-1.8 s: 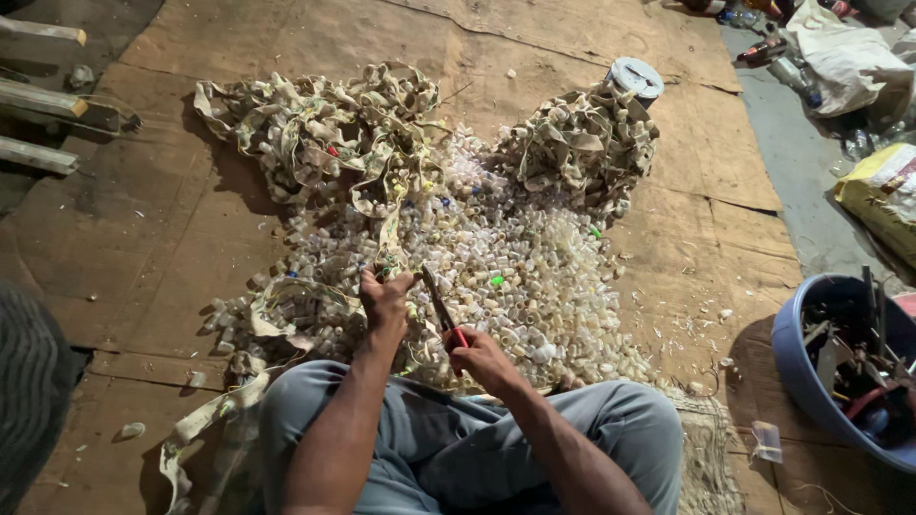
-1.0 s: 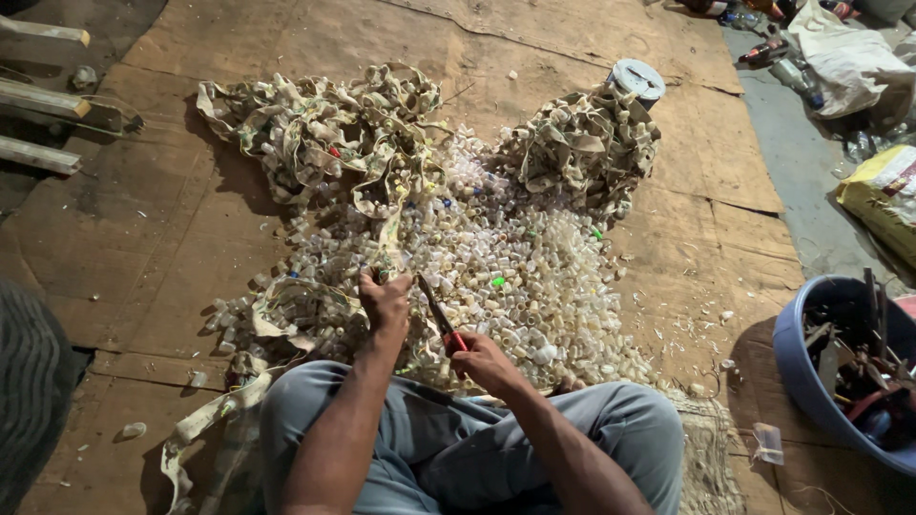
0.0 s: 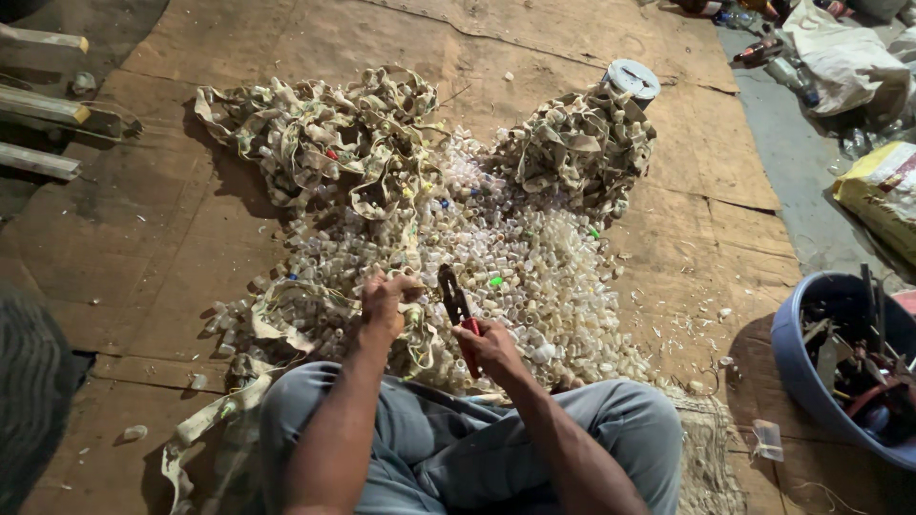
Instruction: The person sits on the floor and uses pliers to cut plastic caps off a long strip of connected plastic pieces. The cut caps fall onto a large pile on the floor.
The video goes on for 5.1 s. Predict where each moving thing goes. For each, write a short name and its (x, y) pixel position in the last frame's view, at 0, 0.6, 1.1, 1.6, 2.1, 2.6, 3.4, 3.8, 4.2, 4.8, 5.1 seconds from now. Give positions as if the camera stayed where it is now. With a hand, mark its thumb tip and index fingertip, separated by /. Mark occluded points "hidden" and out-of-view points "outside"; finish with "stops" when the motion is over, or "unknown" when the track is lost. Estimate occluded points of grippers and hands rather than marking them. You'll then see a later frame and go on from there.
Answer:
red-handled pliers: (459, 315) (465, 315) (476, 323) (476, 323) (476, 323) (467, 314) (455, 307) (477, 294) (443, 320) stops
long beige strip with plastic caps: (409, 260) (430, 274) (455, 292) (437, 276) (408, 258) (405, 256) (376, 254) (382, 249) (391, 248) (398, 247) (398, 245)
left hand: (411, 277)/(399, 273) (419, 297)/(433, 299) (429, 300)/(436, 302) (449, 314)/(447, 304) (426, 295)/(420, 289) (423, 290)/(418, 282) (384, 281)/(378, 279) (396, 272)/(390, 265) (404, 277)/(399, 271) (412, 281)/(407, 268) (412, 282)/(405, 265)
right hand: (455, 327)/(459, 340) (479, 317)/(486, 300) (485, 288)/(478, 293) (454, 308)/(448, 310) (480, 293)/(481, 291) (475, 318)/(474, 328) (442, 331)/(437, 343) (480, 340)/(470, 328) (457, 362)/(452, 353) (455, 362)/(454, 357) (451, 352)/(453, 340)

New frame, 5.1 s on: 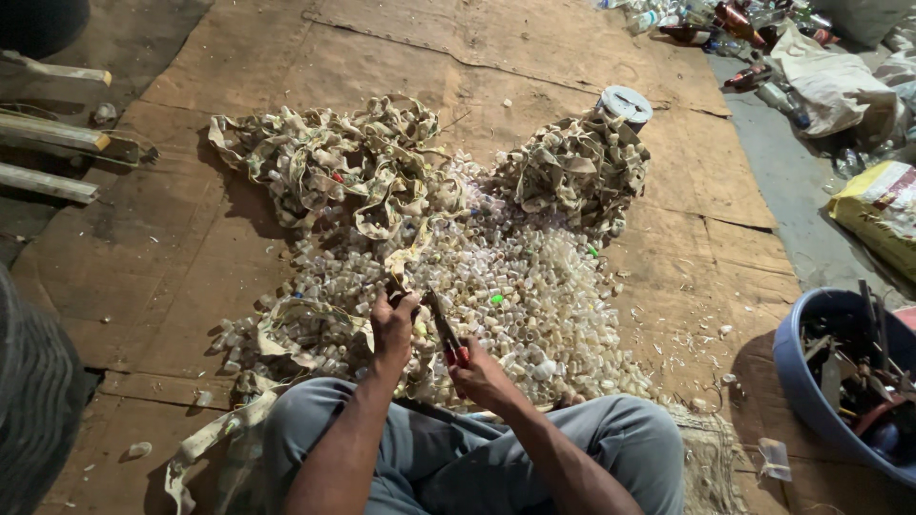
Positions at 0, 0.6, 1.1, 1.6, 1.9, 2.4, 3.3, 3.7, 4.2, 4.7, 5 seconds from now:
red-handled pliers: (447, 332) (446, 332) (468, 318) (469, 345) (469, 345) (469, 345) (467, 317) (454, 322) (463, 330) (450, 335) (451, 334)
long beige strip with plastic caps: (399, 262) (381, 269) (402, 267) (437, 288) (439, 294) (429, 292) (399, 284) (389, 280) (398, 272) (403, 275) (405, 274)
left hand: (413, 297)/(406, 280) (388, 299)/(382, 297) (407, 301)/(406, 298) (428, 318)/(427, 320) (449, 317)/(448, 323) (439, 317)/(437, 320) (402, 304)/(404, 305) (384, 290)/(391, 292) (401, 284)/(405, 298) (408, 287)/(413, 296) (409, 288)/(413, 300)
right hand: (452, 366)/(454, 354) (441, 358)/(450, 376) (463, 343)/(461, 345) (467, 317)/(469, 308) (455, 326)/(454, 321) (473, 318)/(471, 317) (453, 333)/(441, 339) (447, 346)/(443, 356) (470, 372)/(467, 359) (459, 370)/(460, 365) (462, 367)/(459, 351)

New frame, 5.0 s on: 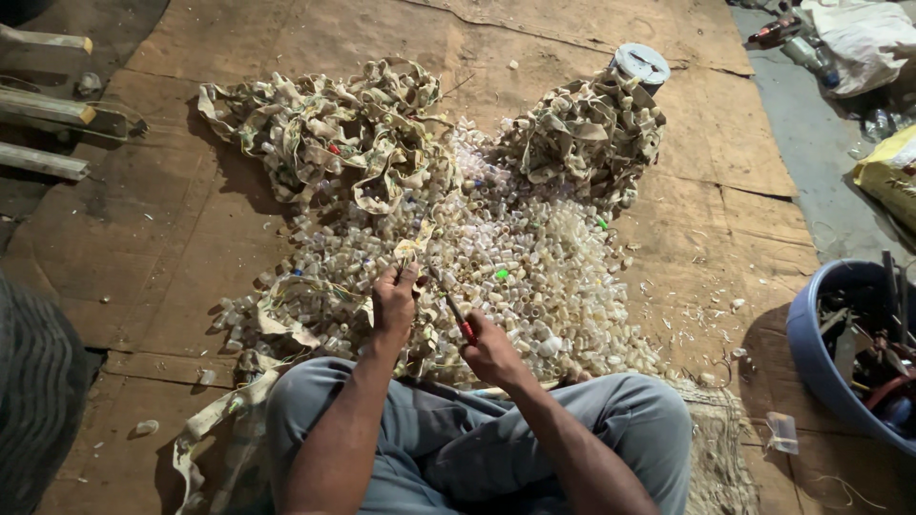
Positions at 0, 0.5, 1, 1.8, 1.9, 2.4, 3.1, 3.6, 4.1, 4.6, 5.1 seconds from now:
red-handled pliers: (457, 312) (438, 314) (465, 301) (473, 327) (473, 327) (473, 327) (475, 320) (492, 279) (448, 332) (450, 326) (449, 321)
long beige strip with plastic caps: (409, 250) (399, 250) (399, 253) (421, 272) (439, 281) (444, 275) (423, 264) (425, 260) (406, 246) (416, 250) (418, 253)
left hand: (413, 265)/(418, 277) (400, 262)/(403, 277) (394, 267)/(402, 268) (421, 287)/(431, 302) (435, 297)/(445, 311) (451, 293)/(452, 285) (431, 284)/(424, 273) (432, 279)/(412, 266) (410, 266)/(393, 255) (421, 270)/(406, 258) (424, 273)/(409, 264)
right hand: (468, 345)/(465, 328) (438, 347)/(444, 353) (458, 322)/(465, 335) (477, 303)/(484, 289) (474, 301)/(470, 287) (478, 308)/(466, 292) (491, 338)/(500, 337) (478, 324)/(481, 306) (457, 373)/(452, 365) (458, 367)/(457, 360) (460, 364)/(458, 356)

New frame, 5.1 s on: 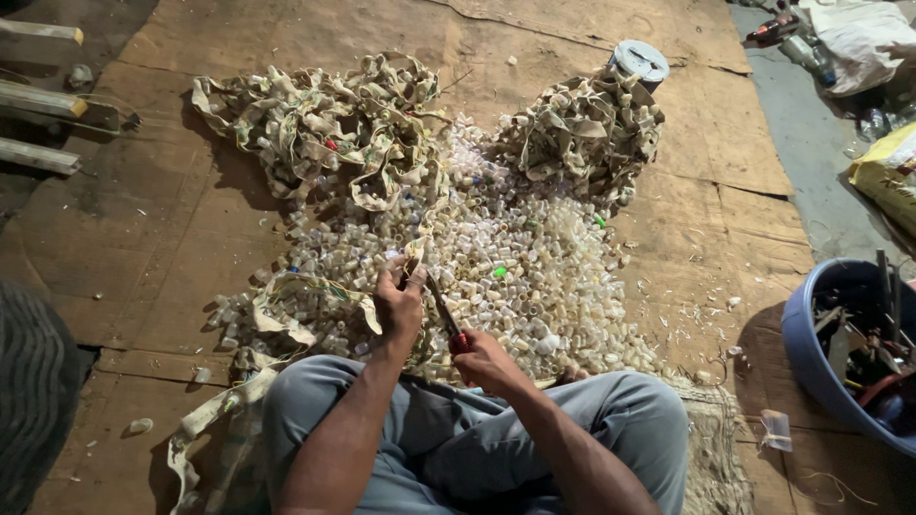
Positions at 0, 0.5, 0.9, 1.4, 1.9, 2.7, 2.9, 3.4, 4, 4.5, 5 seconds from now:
red-handled pliers: (447, 318) (448, 314) (448, 310) (467, 308) (477, 324) (477, 324) (477, 324) (475, 316) (478, 292) (451, 311) (451, 310)
long beige strip with plastic caps: (417, 249) (416, 249) (388, 236) (414, 262) (446, 266) (438, 266) (416, 250) (405, 251) stops
left hand: (422, 269)/(407, 260) (420, 270)/(407, 259) (385, 254)/(381, 244) (406, 267)/(411, 271) (432, 284)/(438, 293) (453, 288)/(450, 290) (431, 280)/(431, 280) (419, 283)/(412, 278) stops
right hand: (457, 361)/(455, 353) (443, 349)/(458, 329) (442, 339)/(450, 358) (467, 327)/(468, 335) (472, 291)/(468, 280) (470, 295)/(462, 284) (475, 305)/(488, 291) (467, 320)/(478, 333) (465, 307)/(474, 310) (454, 344)/(453, 333) (454, 343)/(457, 333)

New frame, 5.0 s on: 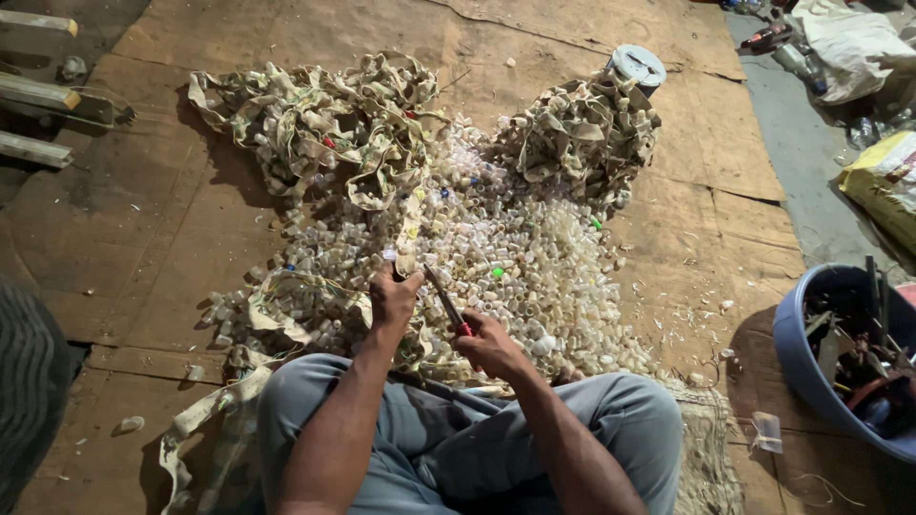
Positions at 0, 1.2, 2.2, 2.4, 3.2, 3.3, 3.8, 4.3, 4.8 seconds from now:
red-handled pliers: (449, 309) (450, 307) (458, 312) (479, 298) (488, 281) (475, 285) (481, 288) (484, 294) (458, 305)
long beige strip with plastic caps: (405, 249) (419, 246) (402, 246) (410, 243) (445, 277) (440, 282) (435, 274) (403, 254) (383, 248)
left hand: (418, 275)/(412, 274) (424, 265)/(406, 248) (411, 267)/(400, 273) (406, 262)/(409, 277) (445, 299)/(424, 293) (442, 302)/(438, 313) (452, 306)/(448, 308) (424, 278)/(427, 288) (390, 265)/(403, 279)
right hand: (452, 342)/(454, 333) (448, 335)/(458, 348) (455, 330)/(452, 325) (484, 313)/(476, 304) (463, 292)/(464, 293) (450, 302)/(454, 305) (463, 297)/(465, 311) (474, 298)/(466, 304) (449, 321)/(442, 312)

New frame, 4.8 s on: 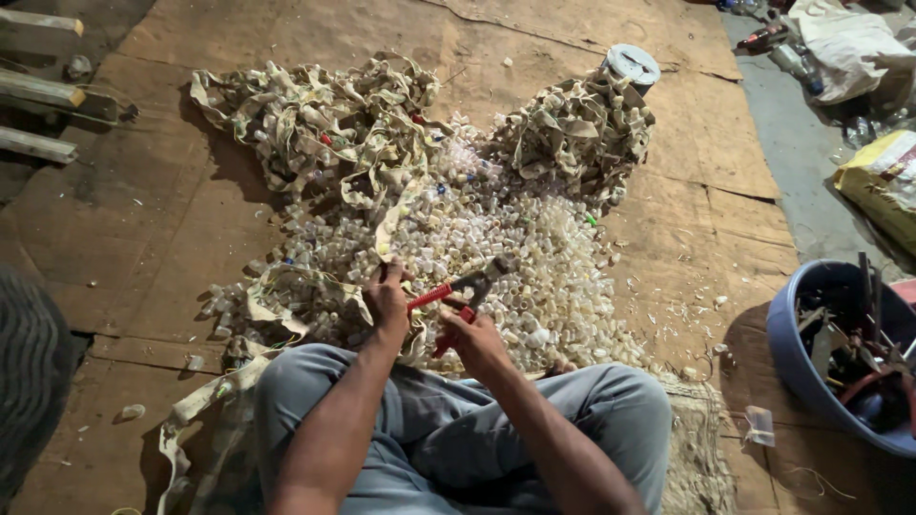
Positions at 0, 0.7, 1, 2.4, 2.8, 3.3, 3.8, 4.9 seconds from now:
red-handled pliers: (458, 296) (450, 305) (450, 301) (446, 305) (462, 300) (468, 312) (471, 323) (472, 316)
long beige strip with plastic caps: (385, 240) (392, 240) (397, 239) (363, 221) (403, 238) (427, 254) (448, 264) (418, 258)
left hand: (392, 257)/(405, 271) (401, 255)/(410, 267) (408, 259)/(414, 265) (382, 251)/(386, 264) (412, 261)/(409, 274) (417, 284)/(431, 284) (443, 295)/(441, 307) (436, 279)/(433, 278)
right hand: (450, 313)/(442, 303) (471, 333)/(457, 297) (471, 330)/(457, 296) (443, 332)/(450, 350) (453, 322)/(452, 317) (463, 319)/(471, 323) (460, 283)/(455, 282) (474, 336)/(495, 325)

